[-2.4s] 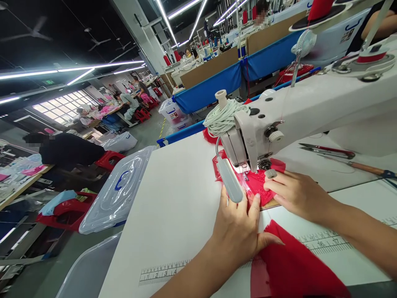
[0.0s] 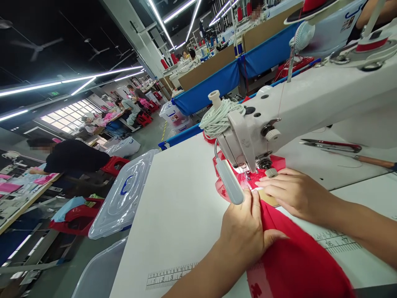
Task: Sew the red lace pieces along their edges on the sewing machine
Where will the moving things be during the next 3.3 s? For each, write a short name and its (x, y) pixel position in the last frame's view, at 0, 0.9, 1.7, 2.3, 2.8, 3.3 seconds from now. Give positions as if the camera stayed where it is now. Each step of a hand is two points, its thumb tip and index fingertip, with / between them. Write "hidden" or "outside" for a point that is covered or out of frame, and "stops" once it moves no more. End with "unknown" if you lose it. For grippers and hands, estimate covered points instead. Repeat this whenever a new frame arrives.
red lace piece: (249, 175) (244, 177) (243, 177) (238, 175) (222, 176) (220, 157)
left hand: (295, 242)/(258, 191) (291, 231)/(259, 191) (284, 224)/(259, 190) (267, 211)/(253, 186) (225, 156)/(222, 152) (223, 156)/(220, 149)
right hand: (275, 190)/(264, 196) (270, 189)/(266, 195) (268, 188)/(267, 195) (270, 185)/(265, 192) (273, 172)/(268, 180) (277, 167)/(267, 169)

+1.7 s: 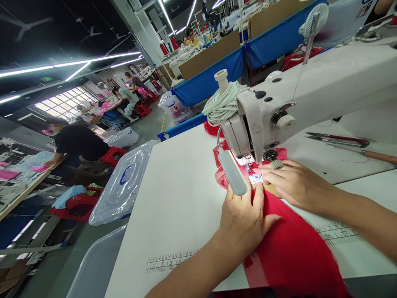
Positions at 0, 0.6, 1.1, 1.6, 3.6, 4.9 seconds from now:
red lace piece: (244, 169) (240, 167) (222, 167) (221, 149) (217, 147) (217, 147)
red lace piece: (292, 247) (292, 247) (292, 247) (292, 247) (283, 247) (285, 245)
left hand: (283, 216)/(260, 183) (267, 204)/(254, 179) (226, 148)/(223, 144) (224, 148)/(221, 141) (260, 242)/(262, 210) (263, 218)/(264, 203)
right hand: (270, 181)/(268, 188) (271, 177)/(266, 184) (276, 165)/(269, 173) (279, 160)/(269, 162) unknown

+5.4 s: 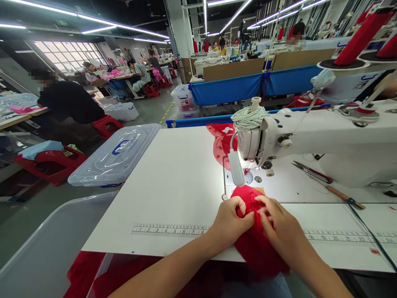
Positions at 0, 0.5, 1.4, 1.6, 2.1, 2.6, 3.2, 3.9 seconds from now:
red lace piece: (256, 232) (256, 225) (265, 226) (265, 226) (264, 225) (263, 224) (264, 222) (264, 219)
left hand: (252, 217)/(242, 216) (228, 202)/(234, 202) (250, 202)/(245, 188) (249, 200)/(243, 189) (250, 198)/(244, 186) (250, 198)/(244, 184) (251, 205)/(247, 201) (258, 221)/(248, 192)
right hand: (263, 211)/(253, 206) (256, 204)/(244, 190) (258, 196)/(246, 187) (260, 194)/(246, 184) (258, 193)/(244, 183) (257, 193)/(244, 182) (261, 197)/(246, 189) (264, 196)/(247, 187)

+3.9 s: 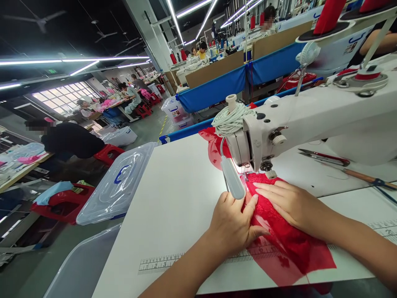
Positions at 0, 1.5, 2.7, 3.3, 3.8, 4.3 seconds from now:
red lace piece: (280, 228) (279, 221) (280, 217) (277, 214) (275, 209) (274, 210)
left hand: (273, 237)/(256, 197) (278, 240)/(255, 196) (273, 231)/(256, 195) (277, 231)/(253, 191) (271, 221)/(251, 186) (267, 218)/(254, 195)
right hand: (275, 199)/(253, 192) (275, 194)/(259, 195) (282, 191)/(257, 191) (280, 189)/(253, 188) (275, 186)/(252, 186) (268, 207)/(264, 208)

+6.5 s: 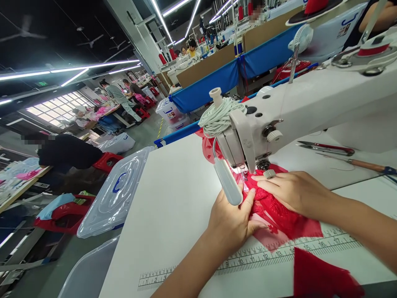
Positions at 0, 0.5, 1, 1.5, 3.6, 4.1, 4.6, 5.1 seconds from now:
red lace piece: (277, 207) (277, 206) (278, 206) (273, 202) (259, 180) (261, 182) (262, 185) (267, 199)
left hand: (270, 229)/(253, 190) (272, 229)/(251, 190) (271, 228)/(251, 190) (267, 219)/(248, 185) (239, 189)/(230, 191) (255, 195)/(234, 194) (248, 192)/(238, 200) (248, 198)/(254, 202)
right hand: (269, 187)/(264, 192) (270, 190)/(256, 190) (271, 191)/(257, 191) (269, 186)/(253, 187) (283, 170)/(276, 175) (289, 168)/(281, 174) (285, 177)/(278, 174) (288, 192)/(276, 200)

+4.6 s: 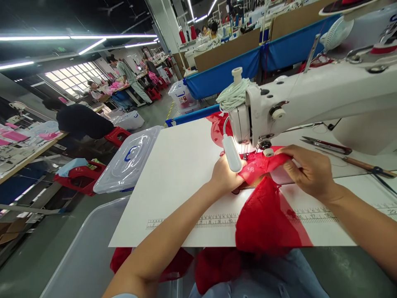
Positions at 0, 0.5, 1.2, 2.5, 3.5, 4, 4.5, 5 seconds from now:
red lace piece: (259, 165) (261, 178) (261, 178) (258, 176) (256, 174) (256, 174) stops
left hand: (245, 171)/(236, 175) (244, 176)/(249, 181) (266, 205)/(252, 175) (267, 203)/(250, 171) (263, 203)/(248, 170) (267, 210)/(251, 173) (265, 206)/(249, 171) (263, 194)/(248, 168)
right hand: (280, 158)/(275, 156) (281, 174)/(268, 180) (276, 172)/(272, 182) (274, 170)/(271, 181) (278, 174)/(270, 180) (283, 173)/(269, 179) (281, 173)/(267, 178) (279, 173)/(262, 175)

